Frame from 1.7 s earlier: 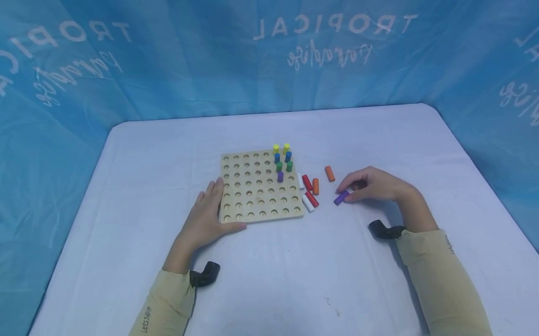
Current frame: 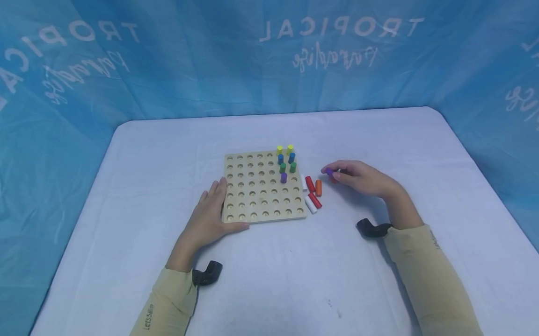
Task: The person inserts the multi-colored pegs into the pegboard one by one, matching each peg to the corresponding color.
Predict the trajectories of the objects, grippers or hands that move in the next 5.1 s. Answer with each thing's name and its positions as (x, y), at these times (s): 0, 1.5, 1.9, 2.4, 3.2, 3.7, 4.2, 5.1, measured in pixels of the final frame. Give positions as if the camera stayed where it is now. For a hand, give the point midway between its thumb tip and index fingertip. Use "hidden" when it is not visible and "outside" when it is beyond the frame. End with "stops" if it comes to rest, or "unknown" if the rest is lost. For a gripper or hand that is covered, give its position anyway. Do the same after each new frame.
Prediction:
purple peg: (330, 173) (296, 175) stops
orange peg: hidden hidden hidden (332, 173) (332, 173) (331, 170) (314, 174) (287, 186)
right hand: (328, 174) (295, 179) (309, 170) (331, 172) (331, 175) (328, 174) (311, 176) (284, 189)

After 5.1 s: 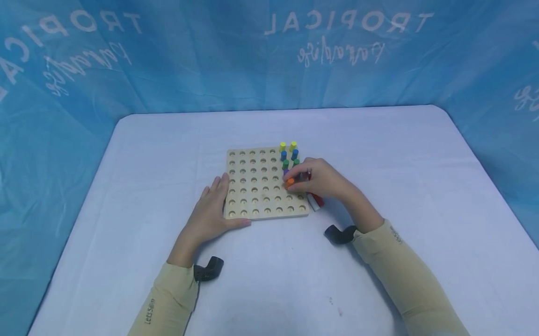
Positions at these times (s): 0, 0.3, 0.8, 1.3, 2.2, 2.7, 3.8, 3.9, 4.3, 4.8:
orange peg: (322, 187) (322, 187) (322, 187) (322, 187) (322, 183) (321, 178) (302, 179) stops
right hand: (287, 187) (286, 188) (289, 184) (316, 177) (319, 186) (319, 181) (300, 182) stops

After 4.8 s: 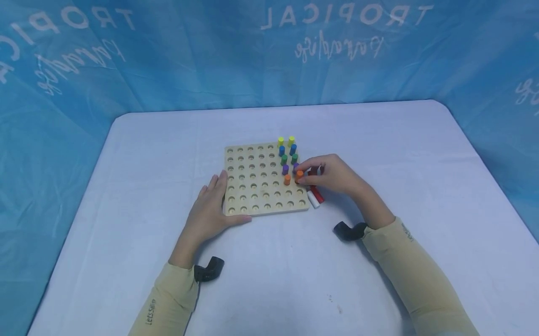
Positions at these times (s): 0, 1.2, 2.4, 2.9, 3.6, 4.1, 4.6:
white peg: hidden hidden (306, 173) (308, 165) (305, 167) (295, 181) (291, 186)
right hand: (298, 178) (301, 176) (305, 176) (307, 168) (304, 169) (294, 184) (291, 189)

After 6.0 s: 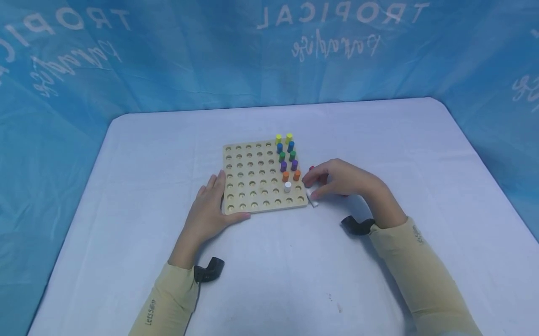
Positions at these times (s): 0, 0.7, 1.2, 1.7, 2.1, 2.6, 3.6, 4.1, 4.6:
white peg: (312, 199) (311, 195) (310, 176) (307, 172) (306, 172) (303, 175) (301, 178) stops
right hand: (309, 190) (309, 199) (310, 179) (306, 174) (305, 174) (301, 178) (299, 183) (303, 174) (308, 174)

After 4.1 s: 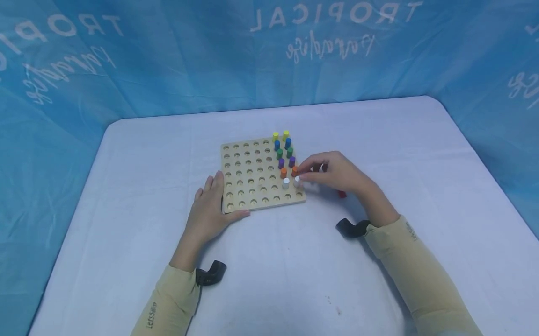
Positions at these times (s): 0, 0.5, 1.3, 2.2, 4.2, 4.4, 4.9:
red peg: hidden (309, 174) (309, 169) (290, 194) stops
red peg: (342, 194) (342, 194) (342, 194) hidden (340, 189) (339, 188) (328, 175)
right hand: (300, 176) (305, 175) (308, 172) (289, 198) (335, 187) (337, 189) (325, 176)

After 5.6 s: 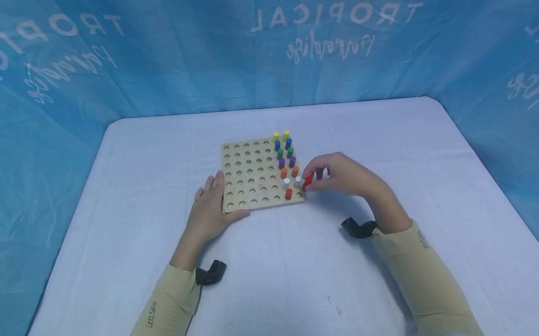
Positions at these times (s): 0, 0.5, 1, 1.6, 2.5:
right hand: (306, 186) (300, 193) stops

